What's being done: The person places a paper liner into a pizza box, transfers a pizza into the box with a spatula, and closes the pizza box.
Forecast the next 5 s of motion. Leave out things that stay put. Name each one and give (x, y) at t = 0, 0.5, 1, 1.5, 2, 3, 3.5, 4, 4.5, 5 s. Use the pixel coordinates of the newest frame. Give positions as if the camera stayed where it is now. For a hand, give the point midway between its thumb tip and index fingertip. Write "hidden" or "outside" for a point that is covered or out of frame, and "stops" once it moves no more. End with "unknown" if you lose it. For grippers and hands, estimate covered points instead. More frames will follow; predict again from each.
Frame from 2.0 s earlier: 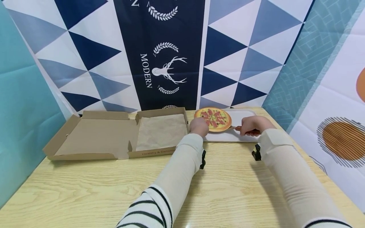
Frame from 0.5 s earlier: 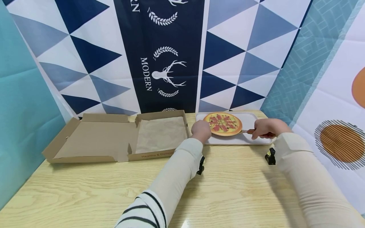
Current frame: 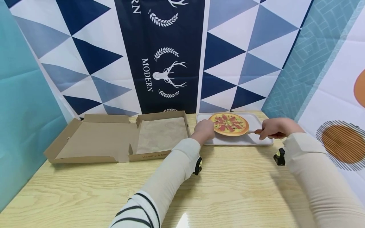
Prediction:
toy pizza: (229, 124) (232, 124) (233, 123) (230, 124) (225, 125) (215, 126) (209, 127) (204, 126) (200, 126) (195, 127)
metal spatula with wooden handle: (250, 132) (255, 131) (258, 130) (255, 131) (251, 131) (241, 132) (236, 132) (231, 132) (227, 130) (221, 131)
left hand: (216, 133) (219, 134) (221, 135) (216, 137) (210, 138) (195, 139) (186, 138) (176, 138) (163, 139) (148, 139)
right hand: (270, 139) (274, 140) (278, 139) (277, 140) (273, 139) (264, 139) (259, 139) (253, 138) (251, 137) (245, 137)

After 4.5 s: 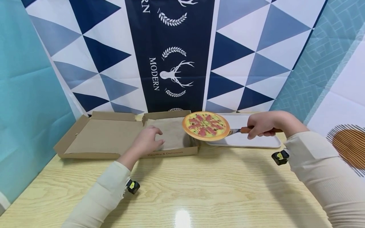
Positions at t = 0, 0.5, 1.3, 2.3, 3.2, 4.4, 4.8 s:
toy pizza: (206, 126) (200, 127) (195, 128) (185, 132) (177, 132) (171, 131) (170, 132)
metal spatula with wooden handle: (233, 131) (228, 132) (221, 133) (211, 136) (202, 134) (194, 133) (192, 134)
left hand: (169, 138) (154, 138) (144, 140) (143, 144) stops
right hand: (257, 139) (252, 139) (245, 139) (233, 140) (225, 139) (213, 136) (211, 136)

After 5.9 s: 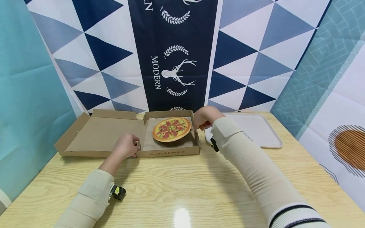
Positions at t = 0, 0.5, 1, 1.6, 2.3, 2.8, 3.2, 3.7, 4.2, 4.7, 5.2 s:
metal spatula with wooden handle: (193, 129) (192, 126) (193, 126) (195, 129) (199, 129) (202, 128) (204, 127) (205, 127) (210, 123) (215, 124) (216, 129)
right hand: (204, 129) (202, 128) (207, 127) (210, 125) (214, 121) (216, 119) (218, 117) (220, 115) (224, 110) (235, 119) (240, 127)

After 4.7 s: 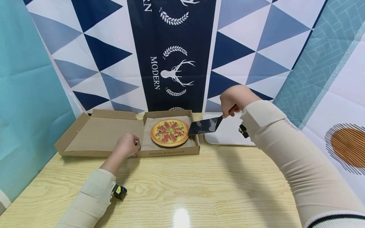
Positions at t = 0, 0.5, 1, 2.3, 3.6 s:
metal spatula with wooden handle: (214, 124) (215, 129) (213, 133) (227, 137) (252, 140)
right hand: (233, 118) (239, 126) (239, 132) (254, 146) (277, 151)

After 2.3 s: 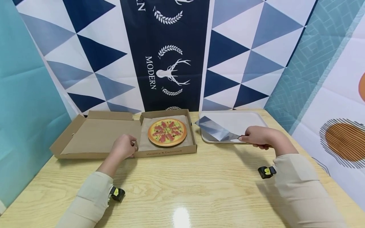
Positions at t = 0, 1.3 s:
metal spatula with wooden handle: (224, 135) (249, 137)
right hand: (250, 143) (273, 147)

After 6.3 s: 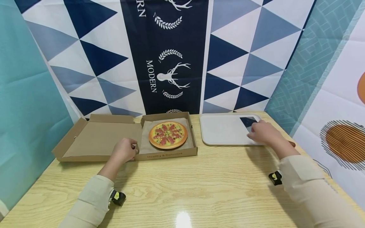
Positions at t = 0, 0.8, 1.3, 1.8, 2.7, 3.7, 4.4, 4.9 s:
left hand: (142, 147) (142, 146) (142, 146) (142, 146) (136, 147) (121, 154) (106, 152) (94, 153)
right hand: (257, 135) (233, 137) (222, 137) (212, 138) (202, 136) stops

